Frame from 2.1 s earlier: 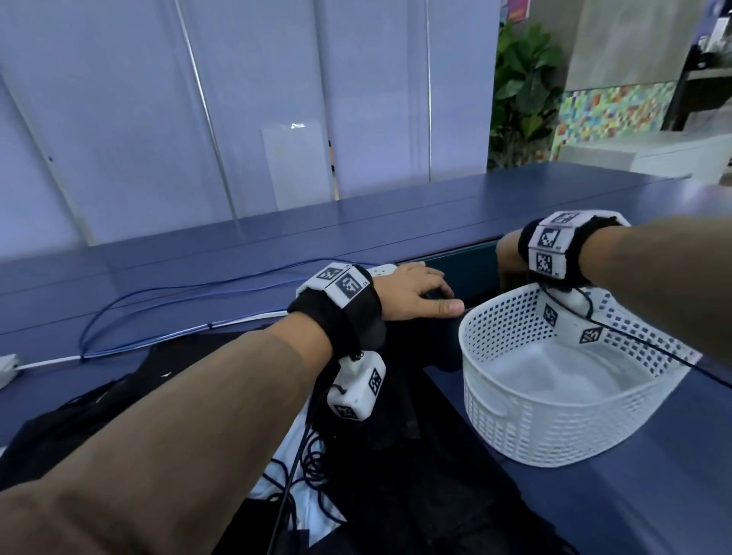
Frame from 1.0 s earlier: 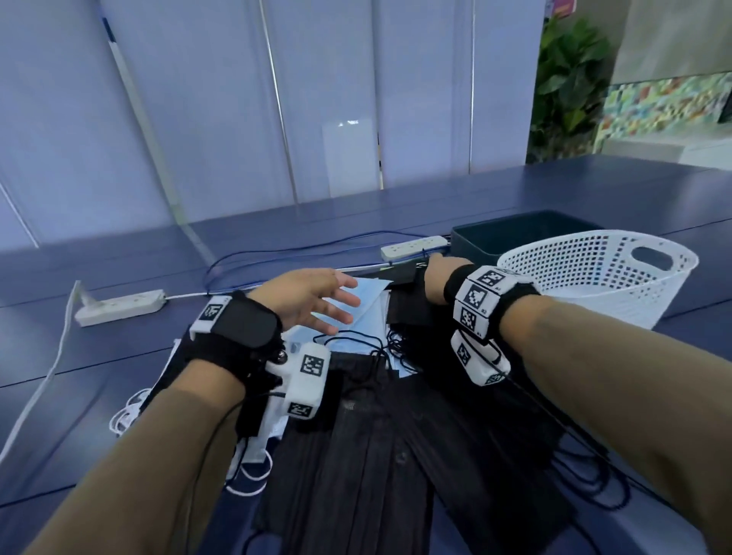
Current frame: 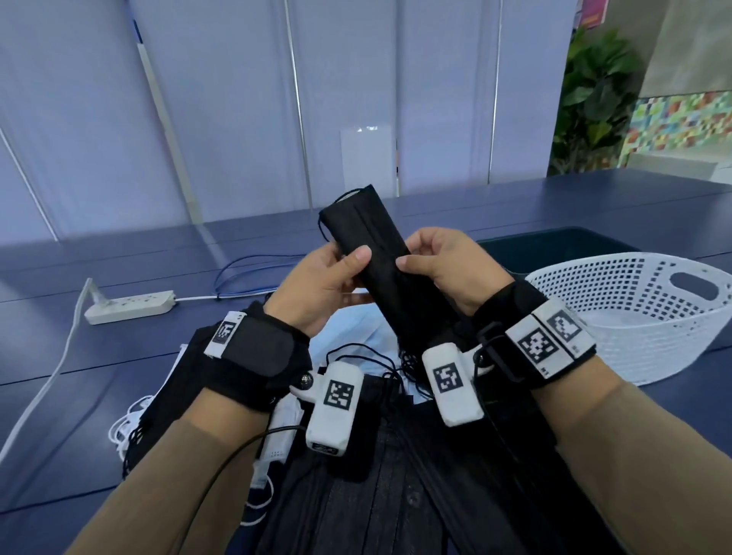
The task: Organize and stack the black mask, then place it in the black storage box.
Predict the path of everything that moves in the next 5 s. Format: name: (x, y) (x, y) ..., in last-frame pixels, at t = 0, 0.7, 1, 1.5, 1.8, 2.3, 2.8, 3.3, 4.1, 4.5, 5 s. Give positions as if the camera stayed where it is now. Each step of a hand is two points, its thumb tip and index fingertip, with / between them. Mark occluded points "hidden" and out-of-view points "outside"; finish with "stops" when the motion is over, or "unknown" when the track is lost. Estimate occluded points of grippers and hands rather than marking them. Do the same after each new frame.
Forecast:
stack of black face masks: (387, 269) (321, 318) (335, 303) (340, 313) (366, 323) (377, 277) (387, 293) (385, 289) (387, 272) (397, 284) (396, 296)
black pleated face mask: hidden (425, 322) (432, 319) (445, 300) (394, 237) hidden hidden hidden hidden hidden hidden
left hand: (370, 253)/(379, 246) (309, 283)/(311, 278) (318, 301)/(316, 268) (319, 304)/(342, 285) (342, 244)/(374, 263) (368, 260)/(375, 237) (377, 277)/(387, 217) (376, 278)/(381, 212) (382, 283)/(375, 222) (386, 297)/(402, 264) (394, 274)/(399, 244)
right hand: (393, 261)/(399, 260) (425, 322)/(444, 290) (444, 316)/(468, 283) (441, 285)/(444, 259) (417, 249)/(413, 235) (387, 262)/(400, 231) (438, 200)/(447, 169) (416, 240)/(430, 158) (394, 290)/(390, 196) (462, 226)/(431, 185) (432, 183)/(416, 155)

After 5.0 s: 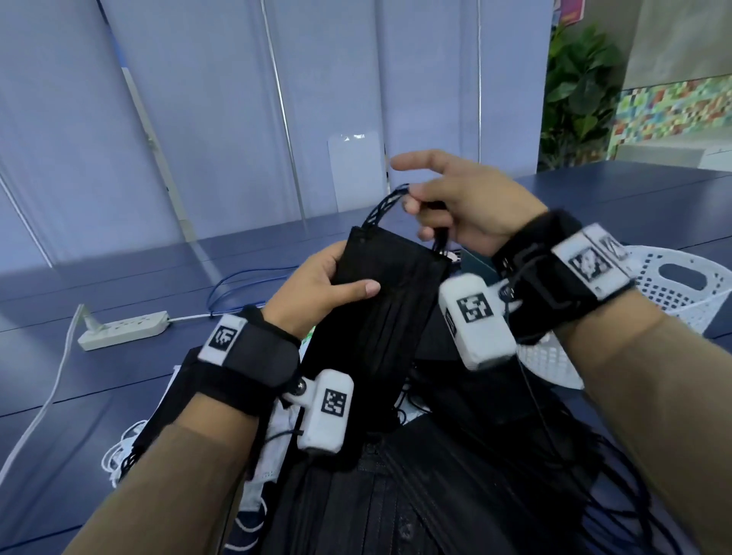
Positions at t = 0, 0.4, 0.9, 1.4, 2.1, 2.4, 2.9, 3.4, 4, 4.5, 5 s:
stack of black face masks: (380, 307) (372, 236) (359, 248) (362, 247) (359, 258) (366, 249) (397, 252) (410, 236) (534, 197) (533, 258) (532, 258)
left hand: (378, 285)/(381, 254) (345, 163)/(352, 169) (340, 191)/(334, 164) (368, 273)/(371, 256) (320, 313)/(328, 311) (294, 295)/(289, 287) (353, 290)/(342, 256) (403, 226)/(407, 220) (465, 218)/(472, 214) (471, 246)/(479, 239) (514, 272)/(497, 280)
right hand: (409, 192)/(391, 166) (340, 97)/(311, 82) (329, 103)/(300, 89) (349, 88)/(326, 69) (414, 151)/(392, 138) (443, 162)/(419, 150) (392, 138)/(369, 122) (445, 120)/(434, 124) (563, 150)/(587, 143) (557, 232)/(580, 226) (553, 246)/(576, 234)

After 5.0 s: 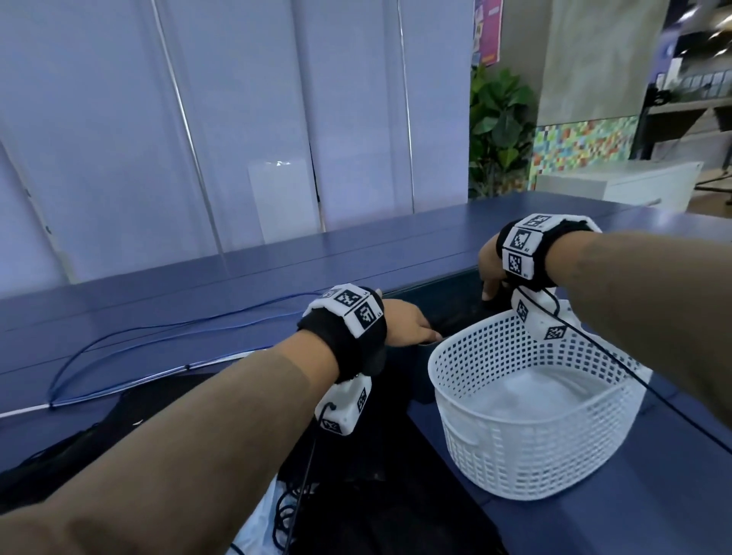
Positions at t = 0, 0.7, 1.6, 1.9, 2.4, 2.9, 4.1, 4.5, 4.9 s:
stack of black face masks: hidden (339, 425) (327, 422) (320, 393) (167, 374) (205, 402) (213, 392) (236, 412) (260, 397)
black pleated face mask: hidden hidden hidden hidden (327, 430) (333, 422) (321, 386) (298, 365) hidden
left hand: (440, 334)/(423, 340) (369, 273)/(380, 282) (212, 415)/(231, 418) (224, 403)/(243, 403) (174, 409)/(187, 367) (169, 430)/(207, 358) (186, 415)/(211, 355) (203, 358)/(260, 362) (243, 385)/(260, 378)
right hand: (481, 298)/(504, 286) (410, 236)/(414, 240) (342, 416)/(358, 398) (314, 371)/(293, 342) (325, 405)/(356, 378) (346, 396)/(361, 373) (336, 369)/(327, 374) (278, 371)/(252, 363) (279, 344)/(249, 358)

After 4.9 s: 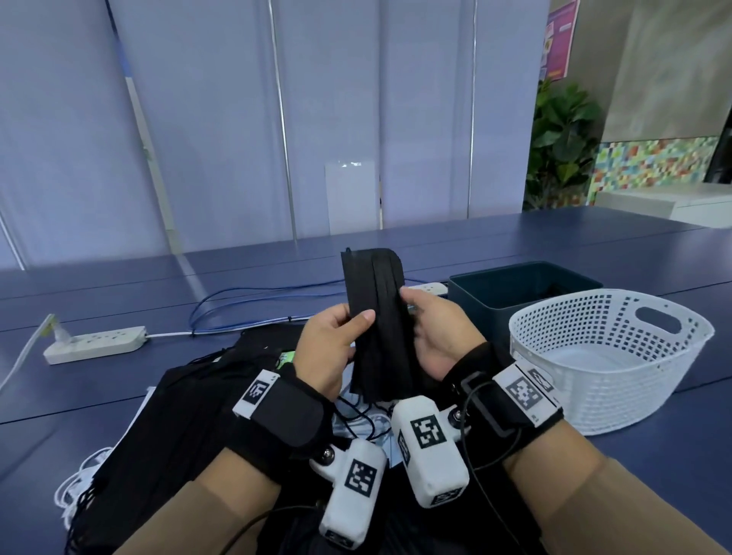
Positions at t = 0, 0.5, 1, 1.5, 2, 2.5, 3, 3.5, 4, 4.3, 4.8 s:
stack of black face masks: (380, 324) (362, 309) (356, 313) (300, 300) (341, 350) (360, 328) (317, 323) (289, 309) (278, 308) (321, 329) (317, 296)
black pleated face mask: hidden hidden hidden (435, 362) (440, 338) hidden hidden hidden hidden hidden hidden
black pleated face mask: hidden hidden hidden hidden hidden hidden hidden hidden (372, 279) (319, 229) hidden
left hand: (371, 313)/(382, 309) (357, 296)/(342, 274) (363, 314)/(362, 289) (307, 291)/(317, 286) (319, 333)/(324, 286) (337, 278)/(361, 288) (295, 298)/(286, 258) (263, 284)/(279, 262) (261, 280)/(272, 258) (284, 251)/(324, 282) (302, 273)/(310, 261)
right hand: (397, 288)/(373, 296) (385, 296)/(390, 298) (372, 321)/(364, 295) (444, 339)/(445, 338) (447, 334)/(422, 311) (383, 328)/(366, 300) (400, 312)/(397, 291) (385, 344)/(372, 324) (382, 261)/(393, 265) (351, 243)/(335, 238) (356, 352)/(371, 376)

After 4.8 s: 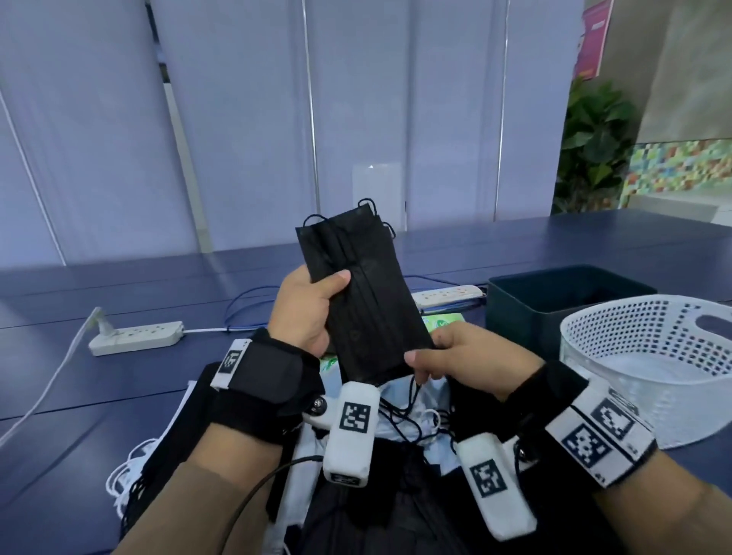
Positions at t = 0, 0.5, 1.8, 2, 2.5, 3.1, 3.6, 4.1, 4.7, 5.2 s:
stack of black face masks: (364, 295) (408, 321) (214, 259) (225, 269) (338, 322) (388, 312) (413, 324) (441, 286) (317, 271) (388, 307)
black pleated face mask: hidden hidden hidden hidden hidden hidden hidden hidden (487, 386) (490, 334)
left hand: (348, 272)/(357, 259) (414, 301)/(374, 238) (206, 249)/(220, 246) (218, 258)/(229, 255) (327, 281)/(350, 286) (384, 302)/(389, 284) (423, 285)/(426, 263) (428, 319)/(428, 298) (338, 280)/(344, 269) (380, 321)/(353, 248)
right hand: (403, 354)/(419, 379) (419, 315)/(419, 285) (321, 360)/(319, 356) (318, 329)/(321, 325) (379, 263)/(360, 254) (419, 327)/(426, 302) (428, 296)/(421, 252) (452, 282)/(450, 261) (457, 360)/(472, 320) (466, 292)/(467, 289)

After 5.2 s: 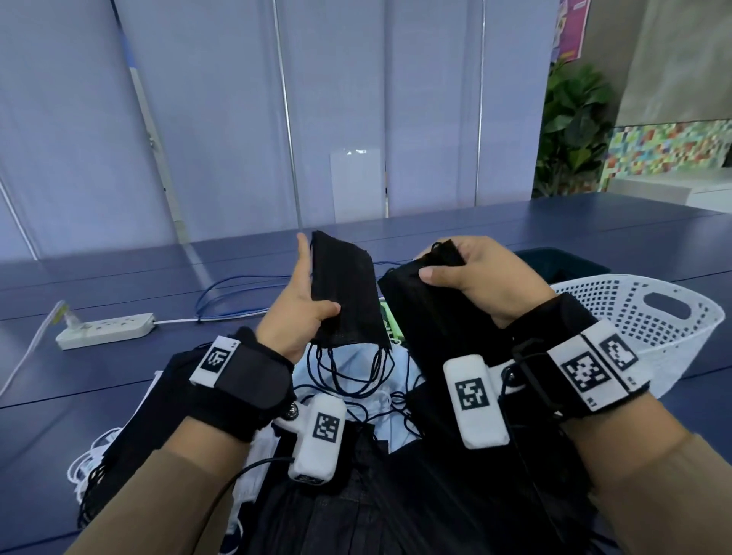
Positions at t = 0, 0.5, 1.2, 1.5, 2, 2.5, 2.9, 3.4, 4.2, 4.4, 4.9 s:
stack of black face masks: (347, 292) (386, 368) (353, 280) (380, 290) (381, 292) (378, 304) (373, 310) (382, 326) (371, 324) (353, 301) (311, 281)
black pleated face mask: (437, 315) (416, 305) (428, 248) hidden hidden hidden hidden hidden hidden hidden hidden
left hand: (338, 306)/(310, 234) (410, 313)/(413, 324) (338, 268)/(362, 272) (345, 266)/(378, 280) (371, 291)/(377, 271) (356, 300)/(361, 229) (344, 299)/(357, 230) (351, 313)/(382, 257) (353, 310)/(346, 312) (349, 306)/(352, 291) (311, 254)/(307, 225)
right hand: (415, 275)/(414, 272) (412, 257)/(414, 250) (427, 249)/(419, 228) (397, 285)/(389, 267) (395, 288)/(379, 287) (422, 246)/(415, 244) (462, 224)/(469, 222) (419, 268)/(431, 271) (441, 222)/(446, 236) (357, 165)/(361, 178) (257, 138)/(265, 138)

